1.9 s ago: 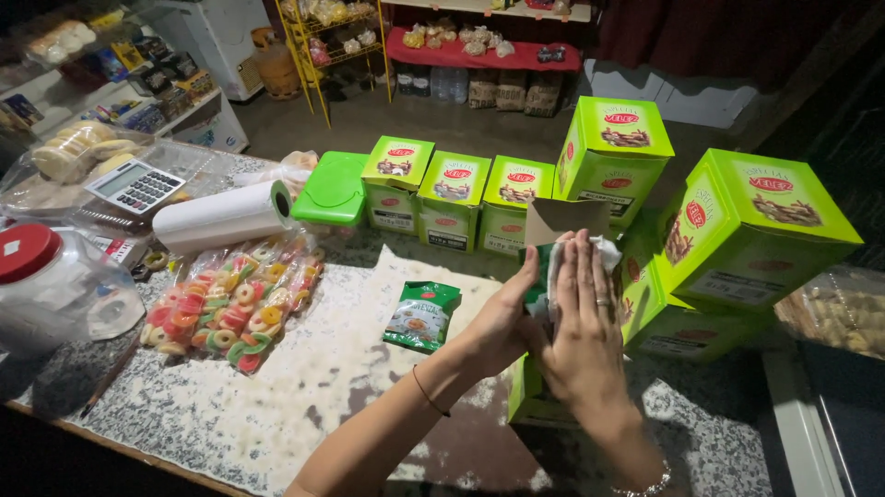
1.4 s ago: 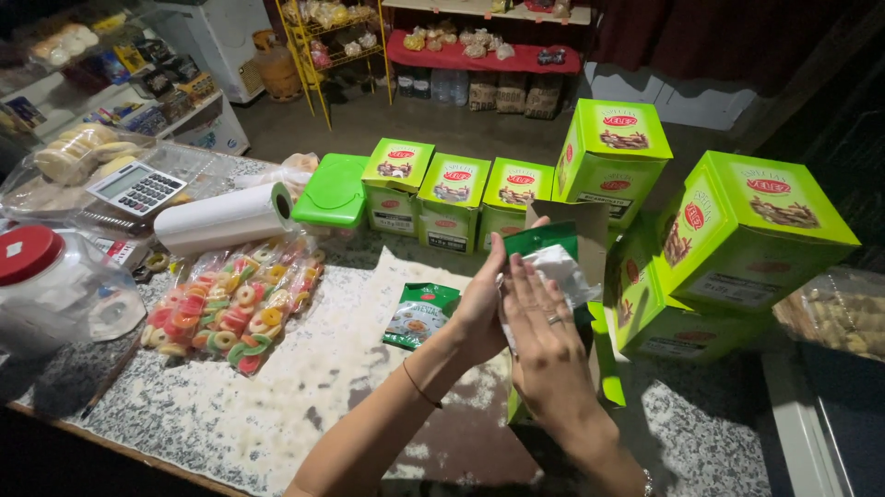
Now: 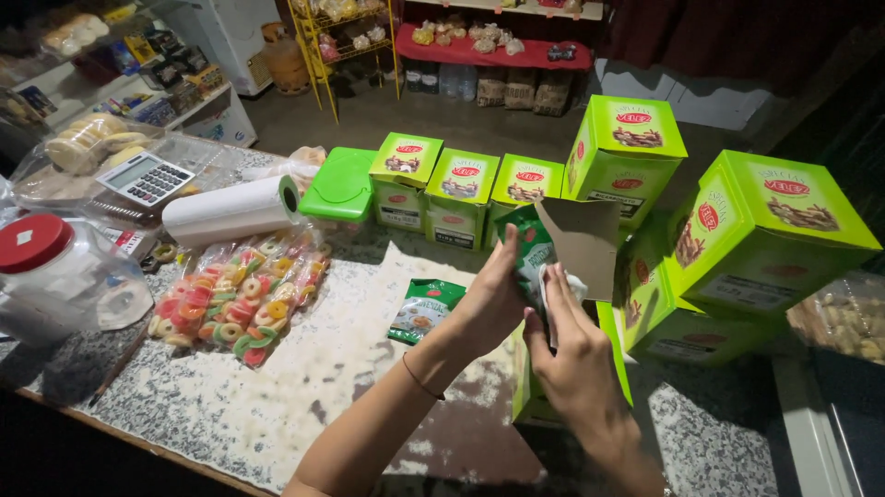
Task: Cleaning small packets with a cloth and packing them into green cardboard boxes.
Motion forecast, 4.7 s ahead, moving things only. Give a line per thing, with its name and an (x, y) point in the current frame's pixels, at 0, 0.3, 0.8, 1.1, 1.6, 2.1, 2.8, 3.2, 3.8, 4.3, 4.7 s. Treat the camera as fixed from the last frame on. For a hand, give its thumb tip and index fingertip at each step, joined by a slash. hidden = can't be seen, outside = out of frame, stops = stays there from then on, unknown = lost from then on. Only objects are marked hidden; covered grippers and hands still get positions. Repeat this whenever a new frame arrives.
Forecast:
green spice packet: (532, 255) (561, 242) (538, 264) (535, 257) (518, 249) (513, 246) (530, 251) (553, 243) (547, 274) (578, 272) (597, 287)
white cloth: (560, 297) (609, 283) (599, 334) (637, 293) (576, 280) (568, 282) (580, 259) (574, 261) (603, 257) (577, 330) (669, 297)
left hand: (513, 226)/(549, 234) (548, 258)/(516, 197) (549, 250)/(554, 235) (532, 243)/(538, 243) (511, 230)/(547, 235) (490, 222)/(526, 216) (478, 210)/(554, 220) (487, 225)/(571, 249) (523, 235)/(592, 255) (565, 271)/(555, 210) (566, 282)/(560, 258)
right hand: (525, 319)/(547, 266) (602, 295)/(611, 262) (576, 287)/(589, 282) (640, 277)/(656, 260) (565, 312)/(552, 273) (536, 313)/(528, 279) (501, 337)/(543, 246) (483, 369)/(511, 263) (514, 341)/(557, 244) (578, 308)/(578, 288) (623, 301)/(637, 282)

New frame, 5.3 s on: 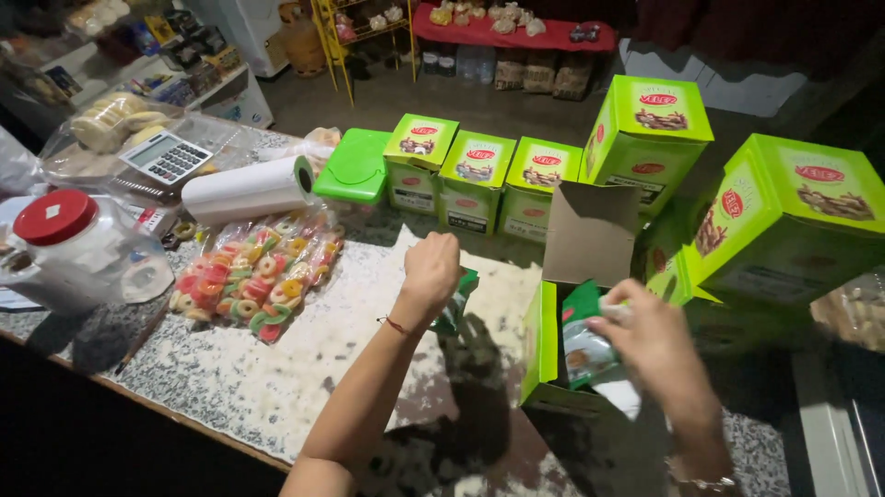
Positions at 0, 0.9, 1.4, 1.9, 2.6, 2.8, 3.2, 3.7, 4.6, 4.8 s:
green spice packet: (586, 335) (602, 355) stops
green spice packet: (454, 300) (463, 275) (574, 240) (557, 259) (571, 266) (573, 256) (576, 236) (561, 241) (551, 230) (543, 223)
white cloth: (618, 380) (669, 310) (628, 259) (609, 241) (608, 239) (592, 244) (576, 250) (587, 251) (589, 249) (549, 264)
left hand: (463, 272)/(447, 271) (448, 271)/(446, 261) (564, 251)/(563, 207) (528, 231)/(590, 237) (549, 233)/(598, 230) (535, 229)/(589, 233) (538, 229)/(560, 234) (546, 232)/(566, 237) (510, 207)/(573, 212) (494, 203)/(553, 214)
right hand: (589, 327)/(596, 314) (676, 297)/(672, 264) (637, 303)/(637, 266) (538, 288)/(575, 227) (571, 293)/(578, 229) (567, 304)/(556, 240) (514, 305)/(542, 280) (522, 302)/(574, 229) (524, 323)/(581, 232) (487, 349)/(539, 252)

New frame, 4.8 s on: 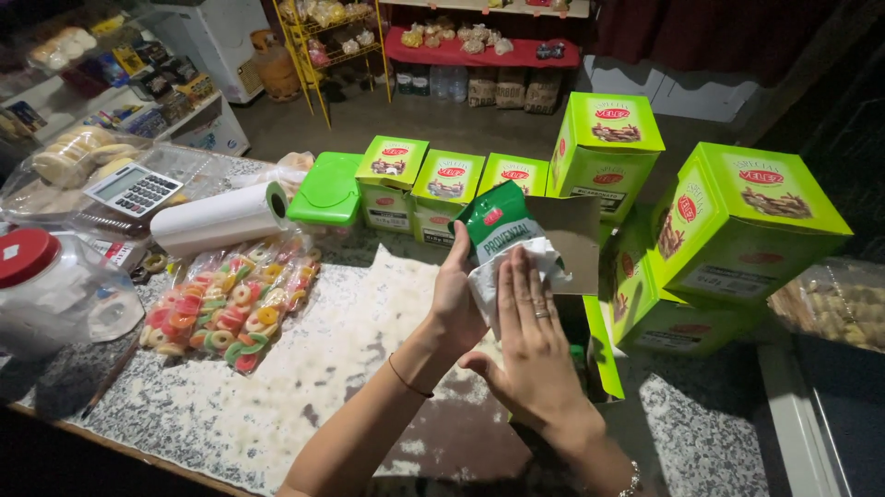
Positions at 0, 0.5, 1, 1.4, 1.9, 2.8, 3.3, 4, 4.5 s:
green spice packet: (503, 240) (566, 251) (513, 251) (495, 238) (511, 250) (562, 245) (587, 278) (560, 350) (566, 365)
white cloth: (514, 279) (586, 269) (595, 289) (537, 289) (597, 265) (555, 272) (582, 250) (716, 379) (696, 332)
left hand: (461, 222)/(518, 230) (550, 262)/(530, 217) (499, 231)/(514, 223) (475, 223)/(499, 223) (491, 234)/(507, 225) (492, 244)/(572, 244) (536, 278)/(582, 238) (551, 337)/(555, 317) (533, 360)/(538, 357)
right hand: (459, 367)/(504, 267) (564, 292)/(568, 304) (568, 282)/(578, 285) (546, 320)/(507, 272) (601, 300)/(590, 253) (493, 366)/(518, 254) (553, 301)/(571, 279) (702, 360)/(731, 347) (675, 333)/(722, 325)

